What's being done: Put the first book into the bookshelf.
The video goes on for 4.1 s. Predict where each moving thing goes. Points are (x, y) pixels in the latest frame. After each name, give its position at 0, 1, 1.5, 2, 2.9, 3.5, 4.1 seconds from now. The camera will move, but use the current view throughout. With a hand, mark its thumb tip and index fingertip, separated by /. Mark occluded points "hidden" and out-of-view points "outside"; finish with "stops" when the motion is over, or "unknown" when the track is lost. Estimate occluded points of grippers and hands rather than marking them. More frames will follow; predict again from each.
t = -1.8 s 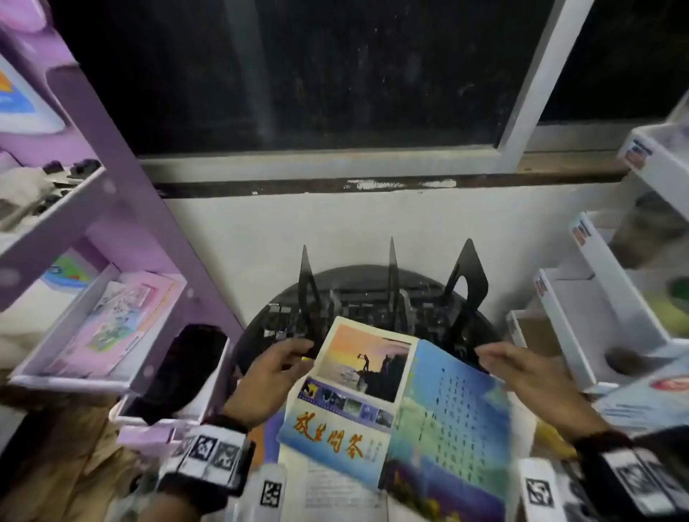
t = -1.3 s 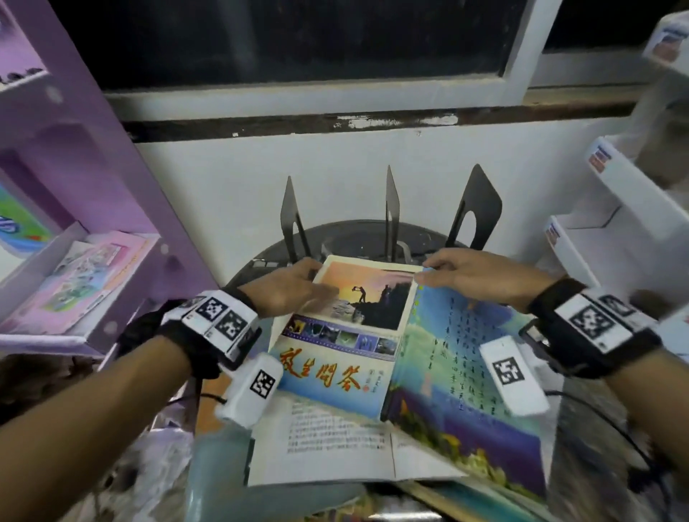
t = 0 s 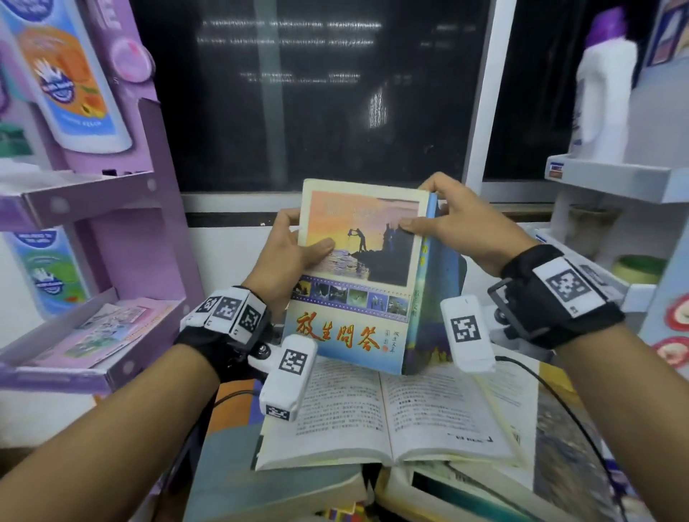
blue paperback with sunset cover: (364, 278) (344, 263) (326, 247) (332, 236) (293, 264) (283, 263) (280, 263)
left hand: (331, 242)/(314, 219) (319, 227)/(322, 219) (317, 214)/(322, 206) (291, 248)/(289, 241) (298, 265)/(302, 254) (294, 270)/(298, 255) (295, 276)/(297, 255)
right hand: (395, 219)/(416, 209) (367, 202)/(369, 163) (355, 208)/(342, 173) (358, 204)/(353, 183) (305, 248)/(310, 236) (287, 260)/(298, 243) (290, 262)/(294, 246)

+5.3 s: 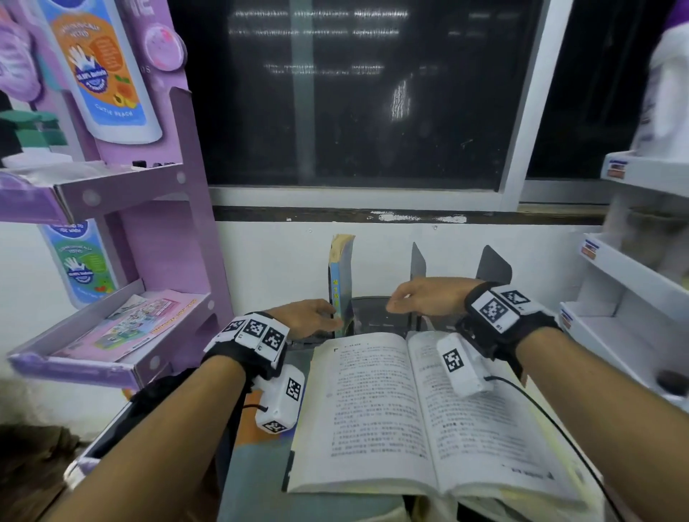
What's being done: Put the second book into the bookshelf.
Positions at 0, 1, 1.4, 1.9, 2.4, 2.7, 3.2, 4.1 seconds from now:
pale yellow paperback: (422, 414) (422, 414) (414, 407) (415, 393) (410, 321) (399, 306) (393, 315) (377, 313)
left hand: (354, 325)/(338, 318) (365, 357)/(356, 342) (364, 356)/(353, 332) (363, 324)/(371, 304) (362, 262)/(372, 235) (365, 258)/(363, 232) (372, 254)/(362, 241) (407, 270)/(399, 245)
right hand: (385, 304)/(392, 306) (438, 354)/(449, 341) (433, 343)/(445, 323) (440, 333)/(450, 304) (456, 275)/(468, 237) (445, 249)/(451, 242) (420, 243)/(434, 248) (401, 250)/(392, 256)

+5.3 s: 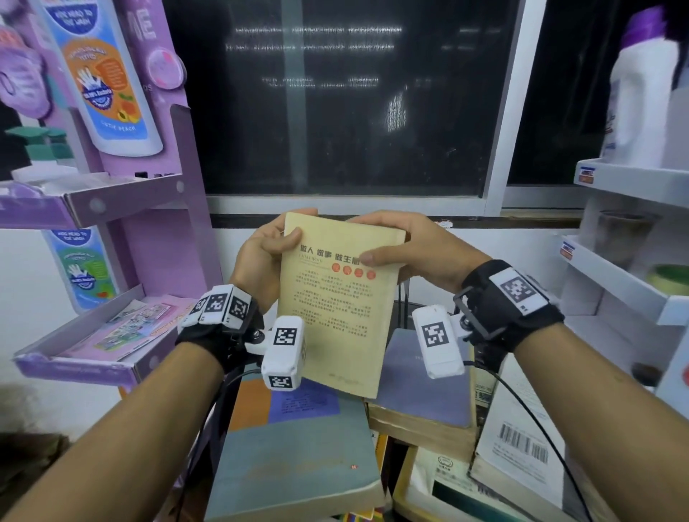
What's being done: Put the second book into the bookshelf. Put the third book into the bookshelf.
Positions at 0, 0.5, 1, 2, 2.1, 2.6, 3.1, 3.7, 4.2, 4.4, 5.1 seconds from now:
pale yellow paperback: (339, 303) (353, 302) (388, 272) (336, 277) (335, 278) (332, 281) (330, 281) (330, 281) (332, 284) (332, 289) (332, 289)
left hand: (306, 235)/(316, 216) (317, 214)/(336, 207) (320, 237)/(327, 235) (324, 254)/(326, 250) (325, 253)/(327, 249) (323, 253)/(326, 248) (324, 252)/(327, 248) (321, 254)/(326, 249) (318, 256)/(321, 249) (315, 260)/(315, 255) (284, 347)/(278, 340)
right hand: (357, 261)/(345, 229) (369, 253)/(353, 225) (400, 232)/(397, 215) (334, 255)/(341, 233) (331, 257)/(338, 236) (328, 277)/(336, 246) (330, 290)/(335, 253) (325, 286)/(335, 250) (326, 285)/(338, 256) (325, 291)/(336, 262) (294, 363)/(329, 328)

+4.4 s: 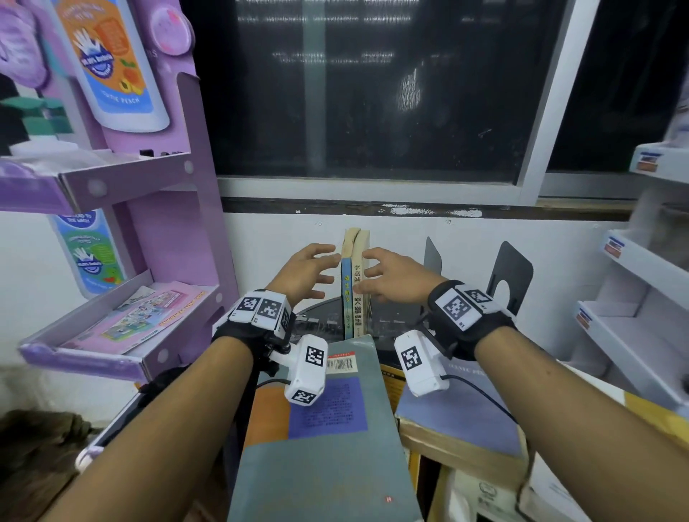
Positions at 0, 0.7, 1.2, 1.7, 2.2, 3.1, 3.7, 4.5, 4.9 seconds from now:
thick gray-green book with orange band: (323, 425) (323, 425) (323, 414) (325, 411) (316, 379) (303, 341) (332, 350) (372, 358) (378, 350)
left hand: (339, 254)/(339, 247) (306, 351)/(298, 342) (293, 426)/(269, 371) (285, 428)/(272, 376) (277, 413)/(259, 342) (285, 381)/(265, 312) (289, 307)/(327, 288) (404, 334)/(339, 254) (336, 267)/(319, 244)
right hand: (350, 288)/(361, 255) (319, 372)/(353, 329) (340, 402)/(371, 369) (356, 433)/(367, 381) (339, 409)/(340, 337) (301, 348)/(324, 268) (349, 324)/(343, 255) (392, 274)/(372, 265) (395, 314)/(388, 260)

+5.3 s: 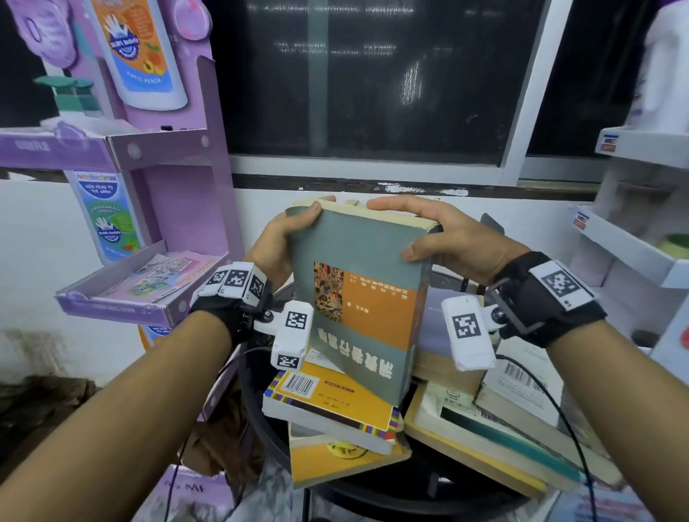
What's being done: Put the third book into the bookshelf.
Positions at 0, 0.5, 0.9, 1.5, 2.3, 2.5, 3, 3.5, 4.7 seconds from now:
thick gray-green book with orange band: (361, 299) (365, 295) (362, 291) (410, 243) (413, 205) (407, 201) (375, 201) (364, 220) (363, 230)
left hand: (320, 207)/(337, 209) (329, 205)/(327, 210) (322, 194)/(329, 201) (330, 181)/(335, 185) (354, 209)/(351, 198) (356, 209)/(355, 199) (361, 211)/(362, 207) (361, 212)/(360, 208) (364, 238)/(353, 208)
right hand: (396, 251)/(371, 209) (381, 248)/(376, 201) (379, 249)/(372, 194) (424, 183)/(434, 146) (420, 164)/(442, 140) (415, 164)/(437, 142) (388, 177)/(401, 157) (364, 202)/(378, 182) (358, 227)/(371, 197)

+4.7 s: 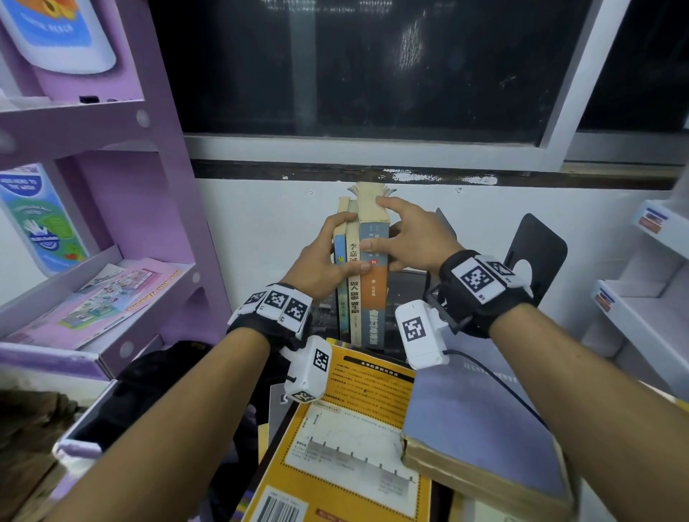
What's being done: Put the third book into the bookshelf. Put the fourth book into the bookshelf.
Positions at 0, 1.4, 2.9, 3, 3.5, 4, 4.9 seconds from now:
thick gray-green book with orange band: (374, 269) (398, 286) stops
thick lavender book: (479, 420) (479, 420) (473, 397) (473, 397) (464, 366) (398, 339) (384, 376)
left hand: (370, 260)/(354, 215) (367, 275)/(337, 226) (474, 391)/(435, 375) (463, 381)/(430, 374) (433, 361)/(410, 301) (381, 376)/(364, 278) (348, 312)/(357, 331)
right hand: (362, 244)/(378, 197) (404, 258)/(408, 234) (509, 388)/(542, 382) (512, 390)/(550, 385) (503, 360)/(513, 301) (429, 328)/(443, 256) (417, 314)/(403, 289)

